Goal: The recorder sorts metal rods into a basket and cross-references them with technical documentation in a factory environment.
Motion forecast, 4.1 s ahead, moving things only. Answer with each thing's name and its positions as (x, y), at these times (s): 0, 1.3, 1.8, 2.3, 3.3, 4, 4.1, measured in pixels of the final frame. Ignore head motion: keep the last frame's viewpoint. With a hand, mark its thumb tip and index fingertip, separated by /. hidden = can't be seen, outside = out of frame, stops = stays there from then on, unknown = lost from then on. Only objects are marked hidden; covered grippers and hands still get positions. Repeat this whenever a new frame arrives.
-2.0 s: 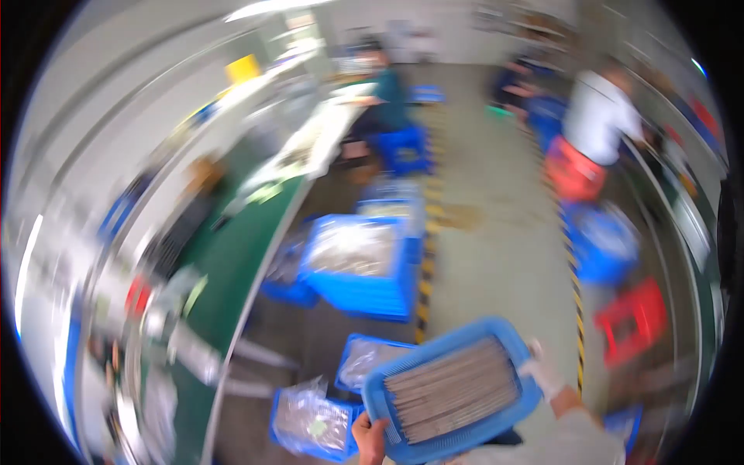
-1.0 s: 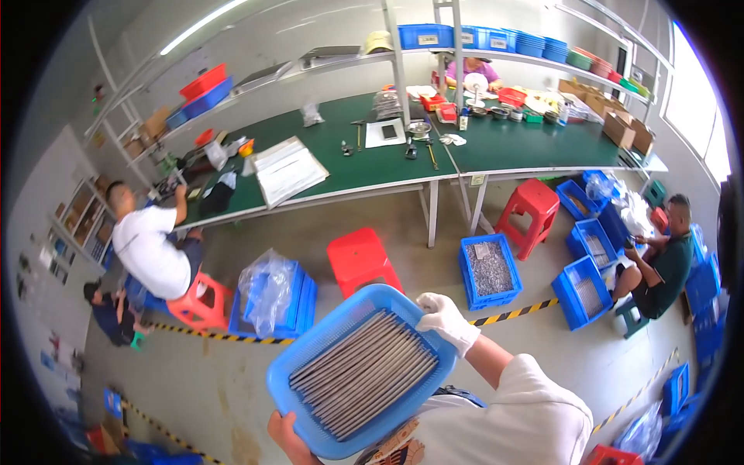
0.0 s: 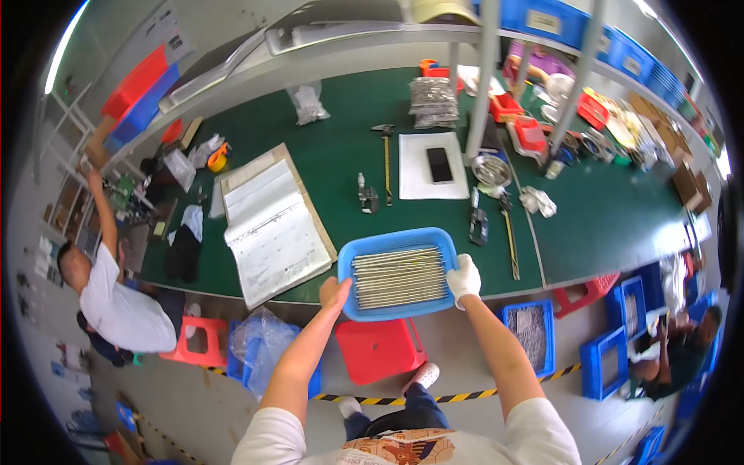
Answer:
blue plastic basket of metal rods: (399, 274) (417, 251) (413, 243) (415, 239) (414, 245) (406, 246) (406, 246)
left hand: (350, 280)/(341, 288) (366, 249)/(366, 253) (368, 236)/(366, 241) (367, 231)/(367, 234) (371, 238)/(369, 243) (245, 195)/(237, 194) (246, 198)/(237, 196)
right hand: (453, 269)/(456, 259) (481, 253)/(486, 243) (470, 246)/(473, 230) (469, 242)/(471, 226) (471, 248)/(475, 232) stops

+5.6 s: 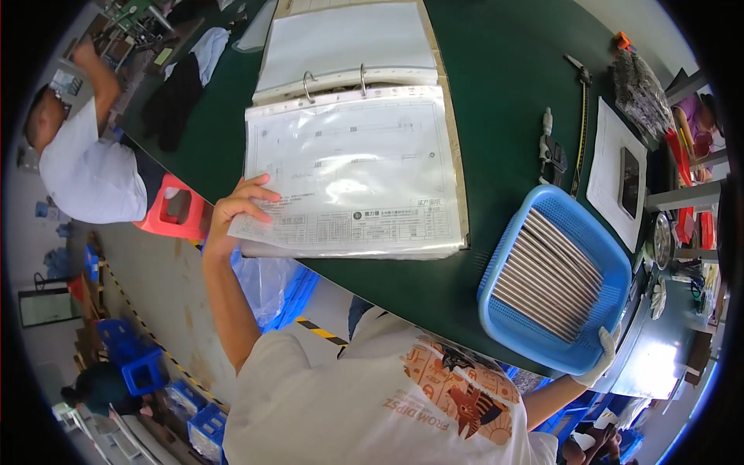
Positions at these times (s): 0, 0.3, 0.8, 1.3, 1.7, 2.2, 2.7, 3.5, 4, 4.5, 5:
technical drawing page in plastic sleeve: (349, 172) (349, 174) (350, 176) (333, 44) (348, 35) stops
technical drawing page in plastic sleeve: hidden hidden hidden (349, 177) (348, 172) (350, 74) (342, 53) (347, 37) (327, 153) (345, 144) (345, 148)
left hand: (265, 220)/(267, 223) (268, 220)/(267, 224) (264, 223)/(265, 223) (284, 50)/(259, 14) (358, 216)/(377, 180) (340, 57)/(330, 38) (349, 61)/(331, 58) (274, 31)/(269, 19) (206, 176)/(175, 175) (238, 197)/(248, 177) (242, 204)/(243, 184)

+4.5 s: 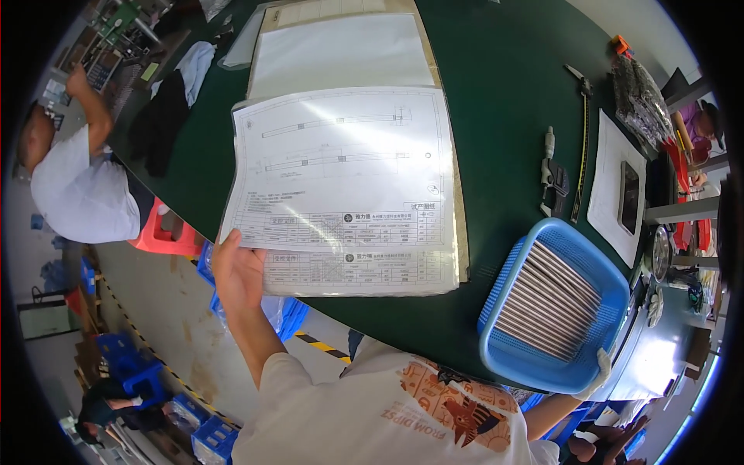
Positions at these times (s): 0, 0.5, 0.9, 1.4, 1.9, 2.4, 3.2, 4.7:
technical drawing page in plastic sleeve: (339, 170) (340, 173) (356, 179) (350, 133) (337, 151) (330, 141) (339, 167) (311, 117)
left hand: (231, 232)/(240, 207) (236, 237)/(236, 214) (289, 297)/(291, 243) (283, 173)/(276, 131) (314, 195)/(307, 138) (293, 174)/(303, 121) (329, 232)/(356, 209) (228, 121)/(315, 115)

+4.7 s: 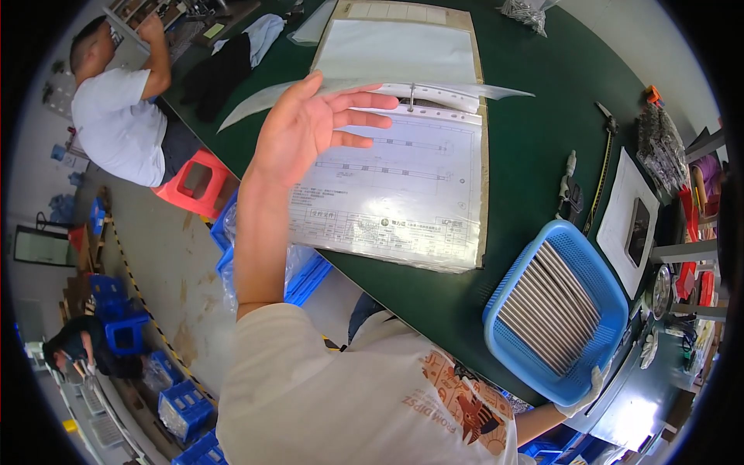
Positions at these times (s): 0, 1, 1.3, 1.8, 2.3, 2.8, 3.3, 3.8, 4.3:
technical drawing page in plastic sleeve: (378, 88) (411, 56) (418, 43) (418, 62) (397, 64) (433, 64) (402, 48) (397, 109) (382, 168)
left hand: (313, 69)/(381, 89) (317, 21)/(384, 38) outside outside outside (437, 26)/(424, 46) (404, 75)/(424, 50) (438, 132)/(420, 144) (369, 228)/(408, 248)

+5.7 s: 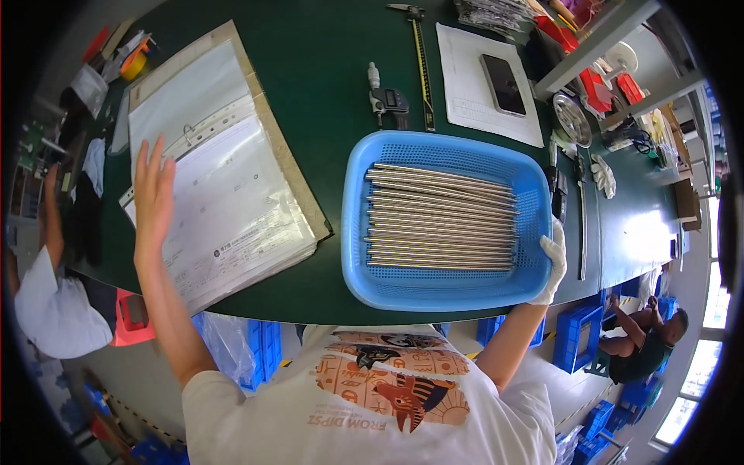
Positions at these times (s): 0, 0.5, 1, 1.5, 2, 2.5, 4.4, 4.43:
left hand: (166, 164)/(163, 142) (197, 165)/(186, 152) (148, 221)/(149, 209) (209, 293)/(188, 268) (227, 304)/(205, 272) (205, 291)/(204, 285) (313, 141)/(320, 130) (318, 130)/(322, 119)
right hand: (548, 239)/(541, 213) (544, 239)/(539, 212) (555, 228)/(563, 210) (510, 202)/(501, 193) (513, 194)/(504, 184) (515, 195)/(507, 186) (529, 212)/(528, 206) (528, 214)/(528, 208)

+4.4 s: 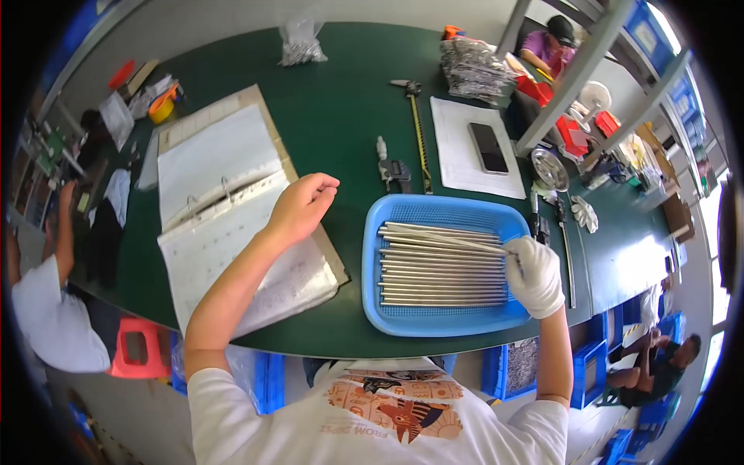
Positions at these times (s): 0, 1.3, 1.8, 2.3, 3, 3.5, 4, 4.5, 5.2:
digital micrometer: (393, 170) (372, 145) (461, 169) (497, 182) (506, 196) stops
black and yellow caliper: (418, 131) (418, 131) (418, 131) (418, 131) (422, 115) (444, 112) (442, 116) (441, 120) (441, 131)
left hand: (338, 193)/(340, 183) (341, 163)/(350, 164) (328, 166)/(336, 166) (355, 167)/(362, 167) stops
right hand: (516, 254)/(514, 249) (376, 178)/(371, 143) (465, 192)/(464, 183) (490, 207)/(491, 187) (426, 164)/(431, 166) (455, 144)/(462, 145) (451, 160)/(454, 156) (450, 158)/(454, 160) (535, 240)/(545, 252)

